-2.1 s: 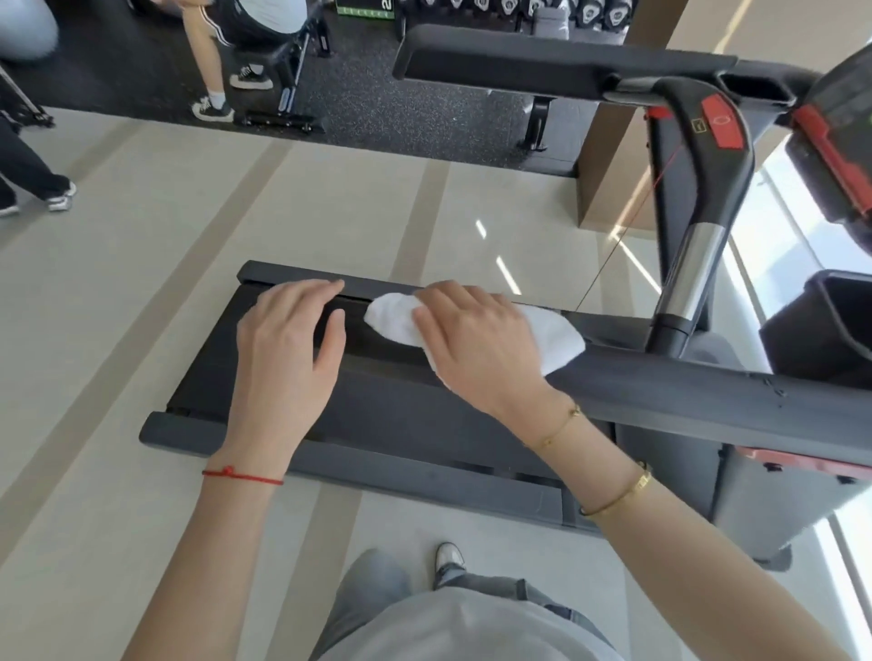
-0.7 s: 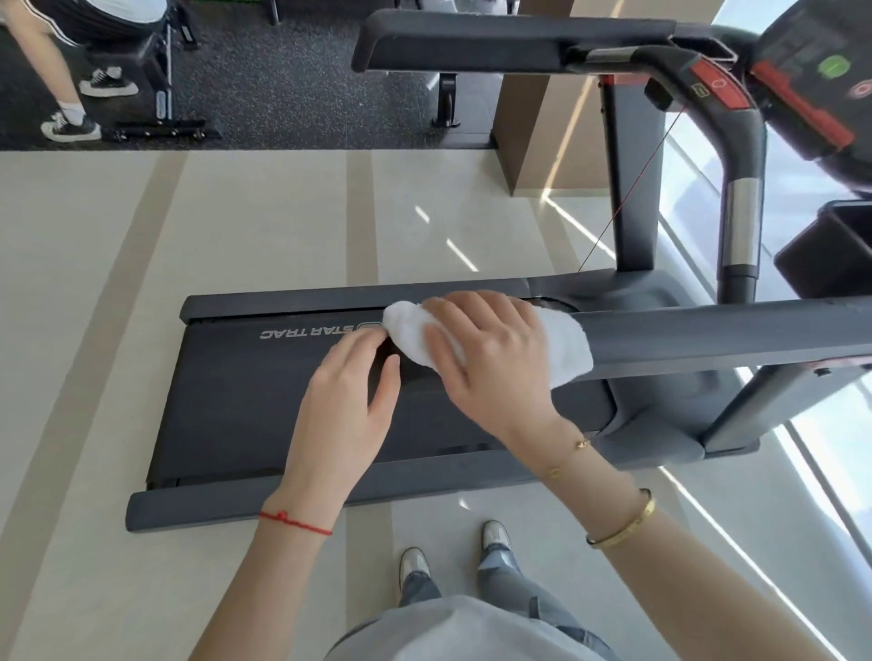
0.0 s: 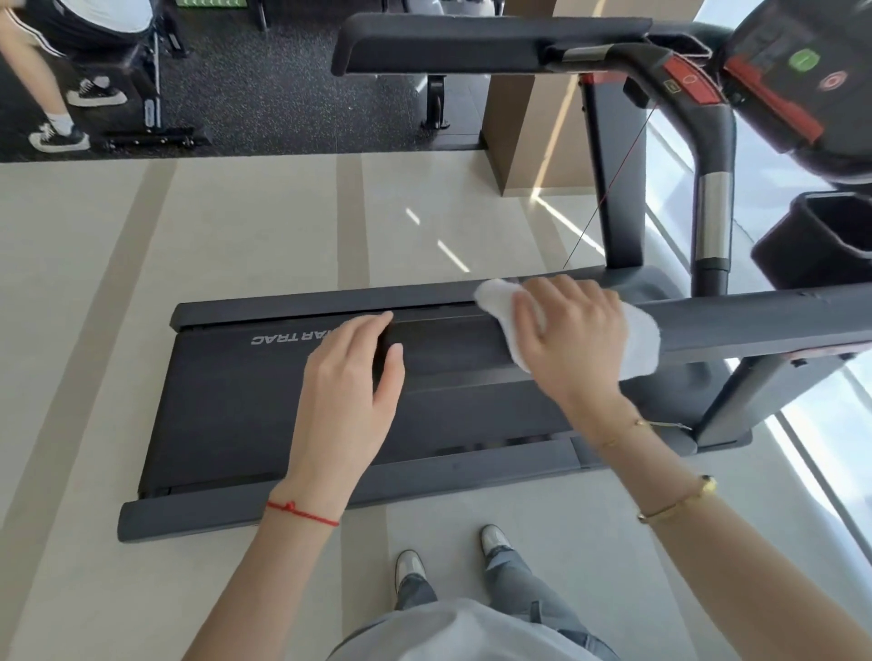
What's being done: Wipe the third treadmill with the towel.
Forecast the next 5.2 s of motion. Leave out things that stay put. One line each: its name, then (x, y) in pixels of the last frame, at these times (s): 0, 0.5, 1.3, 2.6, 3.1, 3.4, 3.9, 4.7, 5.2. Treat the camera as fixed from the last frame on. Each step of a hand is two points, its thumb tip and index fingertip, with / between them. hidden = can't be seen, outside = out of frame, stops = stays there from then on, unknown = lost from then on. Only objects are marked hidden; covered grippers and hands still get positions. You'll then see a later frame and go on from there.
white towel: (570, 330) (721, 318) outside outside outside (848, 298) (629, 315) (581, 325) (565, 330)
left hand: (392, 347)/(389, 319) (587, 320)/(580, 307) (729, 305)/(717, 298) (862, 287)/(843, 289) (822, 296)/(796, 291) (760, 299)/(743, 293) (538, 314)/(534, 313) (401, 326)/(406, 314) (443, 328)/(442, 313)
right hand: (536, 290)/(538, 311) (693, 294)/(678, 287) (850, 276)/(834, 289) outside outside/(870, 269) (821, 279)/(780, 282) (599, 317)/(567, 292) (544, 302)/(536, 301) (520, 332)/(511, 299)

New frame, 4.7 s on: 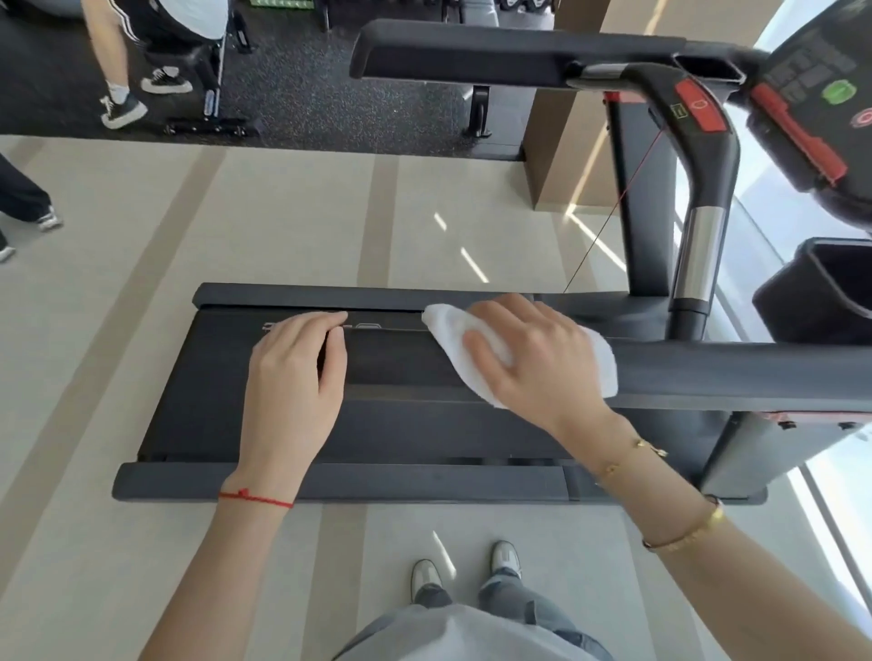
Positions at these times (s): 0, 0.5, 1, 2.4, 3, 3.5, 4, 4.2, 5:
white towel: (520, 354) (501, 358) (716, 371) (835, 261) outside (837, 258) outside outside outside
left hand: (329, 332)/(342, 320) (371, 340)/(377, 324) (588, 349)/(587, 330) (847, 277)/(806, 244) (844, 278)/(809, 239) (842, 281)/(798, 246) (845, 280)/(806, 247) stops
right hand: (482, 326)/(481, 323) (449, 354)/(451, 318) (677, 352)/(668, 329) (837, 255)/(814, 230) outside (828, 262)/(802, 230) outside outside outside

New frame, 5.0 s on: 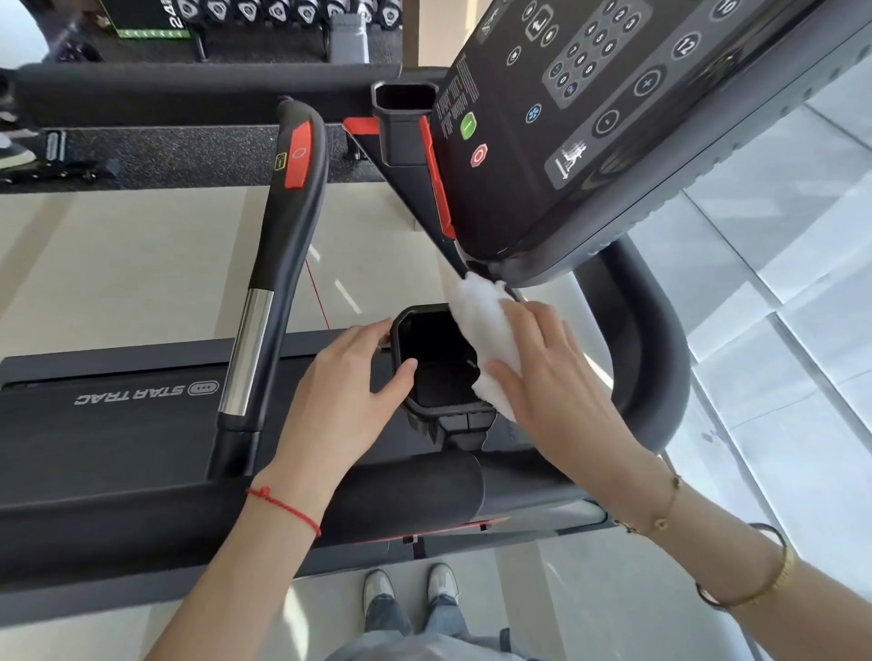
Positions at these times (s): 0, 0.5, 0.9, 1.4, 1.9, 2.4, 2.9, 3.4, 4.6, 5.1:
white towel: (492, 343) (448, 324) (442, 327) (494, 344) (495, 347) (439, 324) (463, 331) (490, 344) (476, 401) (448, 318)
left hand: (412, 357)/(395, 314) (412, 356)/(391, 313) (414, 359)/(393, 319) (411, 362)/(397, 319) (412, 364)/(399, 323) (409, 360)/(390, 326) (411, 360)/(395, 316) (410, 362)/(396, 318) (387, 365)/(391, 339) (409, 374)/(389, 332)
right hand: (490, 360)/(499, 315) (448, 329)/(440, 292) (442, 337)/(428, 283) (478, 335)/(503, 307) (489, 358)/(504, 325) (427, 329)/(410, 290) (467, 340)/(465, 280) (481, 344)/(500, 300) (466, 411)/(452, 396) (403, 325)/(394, 286)

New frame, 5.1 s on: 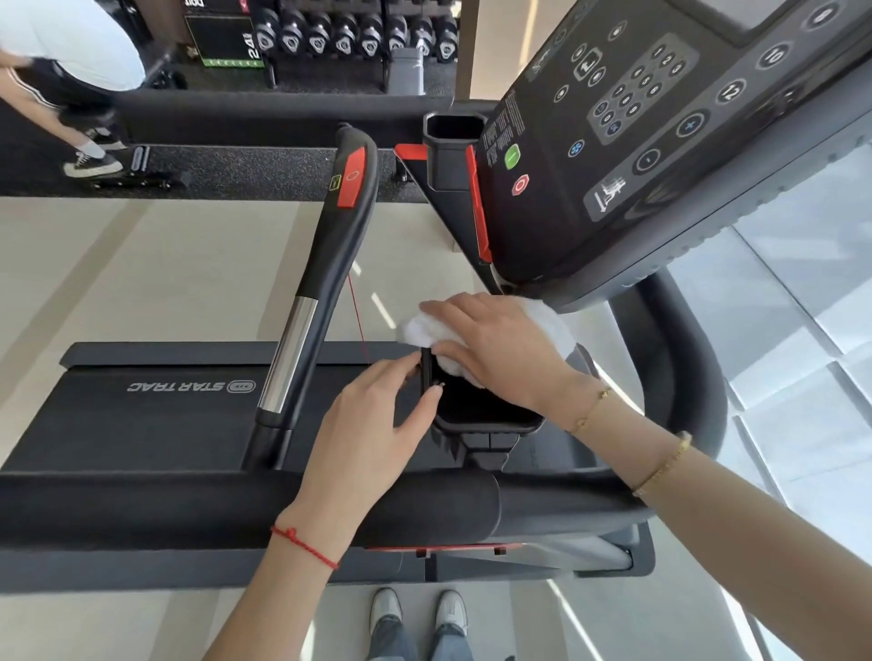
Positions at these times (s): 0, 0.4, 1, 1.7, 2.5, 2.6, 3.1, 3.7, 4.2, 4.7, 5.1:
white towel: (480, 337) (479, 338) (526, 382) (525, 379) (476, 354) (480, 357) (491, 358) (517, 374) (510, 363) (473, 354) (477, 354)
right hand: (436, 340)/(429, 303) (442, 338)/(435, 311) (513, 375)/(537, 344) (520, 378)/(530, 358) (458, 356)/(438, 314) (471, 358)/(452, 310) (485, 347)/(482, 304) (509, 359)/(526, 339) (504, 361)/(513, 318) (444, 347)/(429, 312) (444, 342)/(431, 311)

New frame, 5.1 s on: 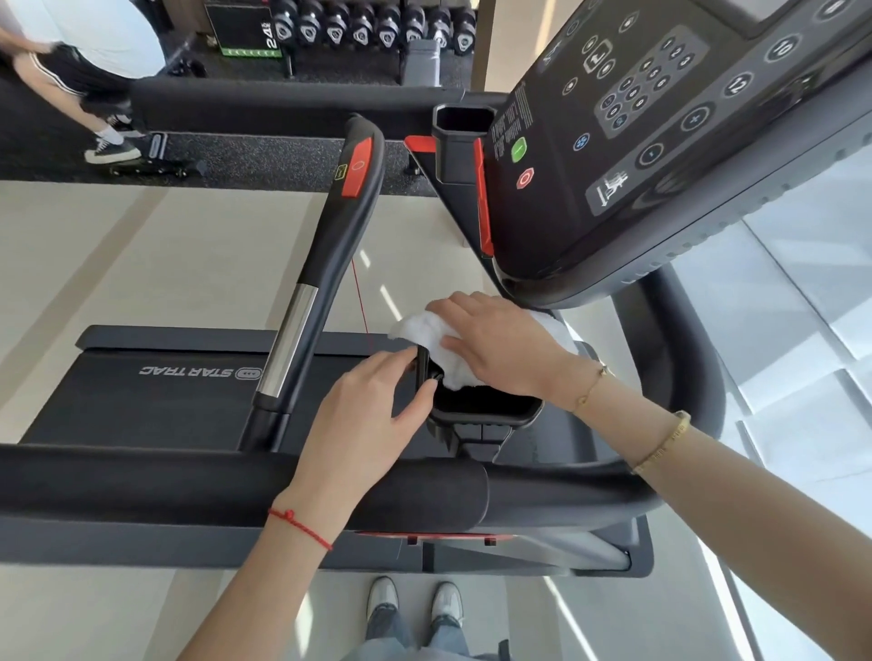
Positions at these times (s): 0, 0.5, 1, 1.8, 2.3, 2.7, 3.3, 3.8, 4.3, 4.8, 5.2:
white towel: (474, 346) (512, 366) (512, 364) (462, 341) (483, 349) (499, 352) (521, 394) (497, 422) (497, 415) (481, 341) (476, 337)
left hand: (433, 381)/(417, 343) (431, 382)/(425, 348) (414, 380)/(415, 348) (422, 388)/(412, 352) (435, 365)/(422, 320) (433, 368)/(421, 317) (425, 369)/(421, 323) (407, 358)/(423, 330) (416, 363)/(422, 330) (434, 367)/(422, 330) (433, 368)/(418, 332)
right hand: (442, 334)/(430, 302) (503, 350)/(520, 328) (509, 379)/(517, 331) (450, 332)/(438, 298) (474, 339)/(469, 292) (489, 341)/(514, 302) (525, 393)/(534, 339) (483, 440)/(476, 405) (495, 427)/(492, 418) (445, 336)/(435, 290) (440, 327)/(430, 298)

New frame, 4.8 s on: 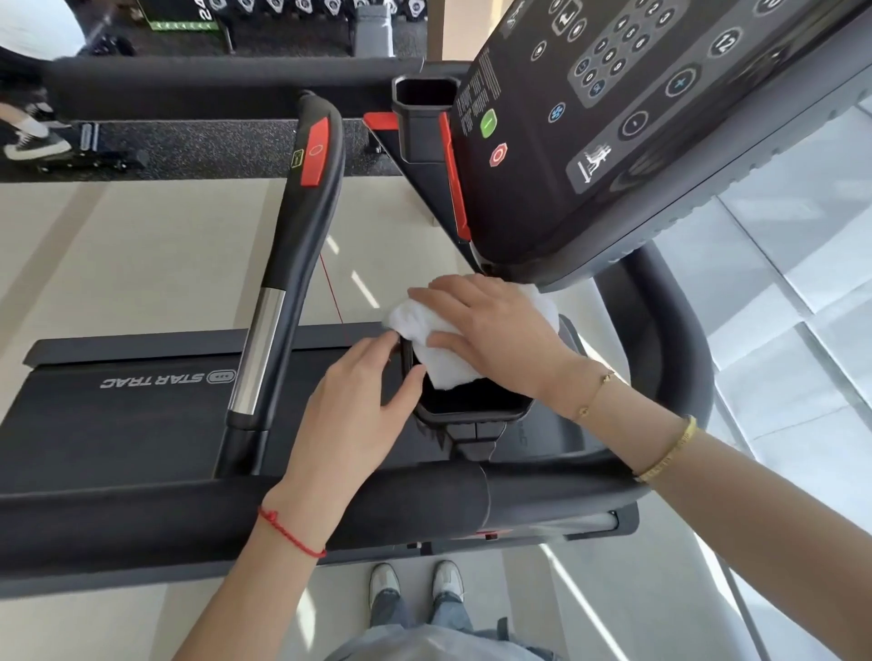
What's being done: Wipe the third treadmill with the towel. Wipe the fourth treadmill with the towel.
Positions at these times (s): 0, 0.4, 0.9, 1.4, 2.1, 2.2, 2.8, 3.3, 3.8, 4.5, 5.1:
white towel: (466, 333) (461, 328) (488, 341) (511, 379) (473, 334) (463, 327) (514, 378) (521, 391) (475, 408) (110, 616) outside
left hand: (420, 367)/(403, 327) (419, 367)/(399, 329) (420, 368)/(406, 319) (421, 367)/(408, 321) (417, 368)/(406, 326) (414, 368)/(402, 338) (419, 366)/(404, 318) (414, 367)/(403, 325) (352, 434)/(344, 386) outside unknown
right hand: (428, 331)/(414, 282) (422, 322)/(409, 291) (488, 353)/(496, 291) (498, 378)/(524, 349) (440, 338)/(432, 284) (419, 333)/(405, 289) (509, 371)/(528, 337) (517, 395)/(532, 364) (417, 397)/(444, 396) outside/(60, 604) outside

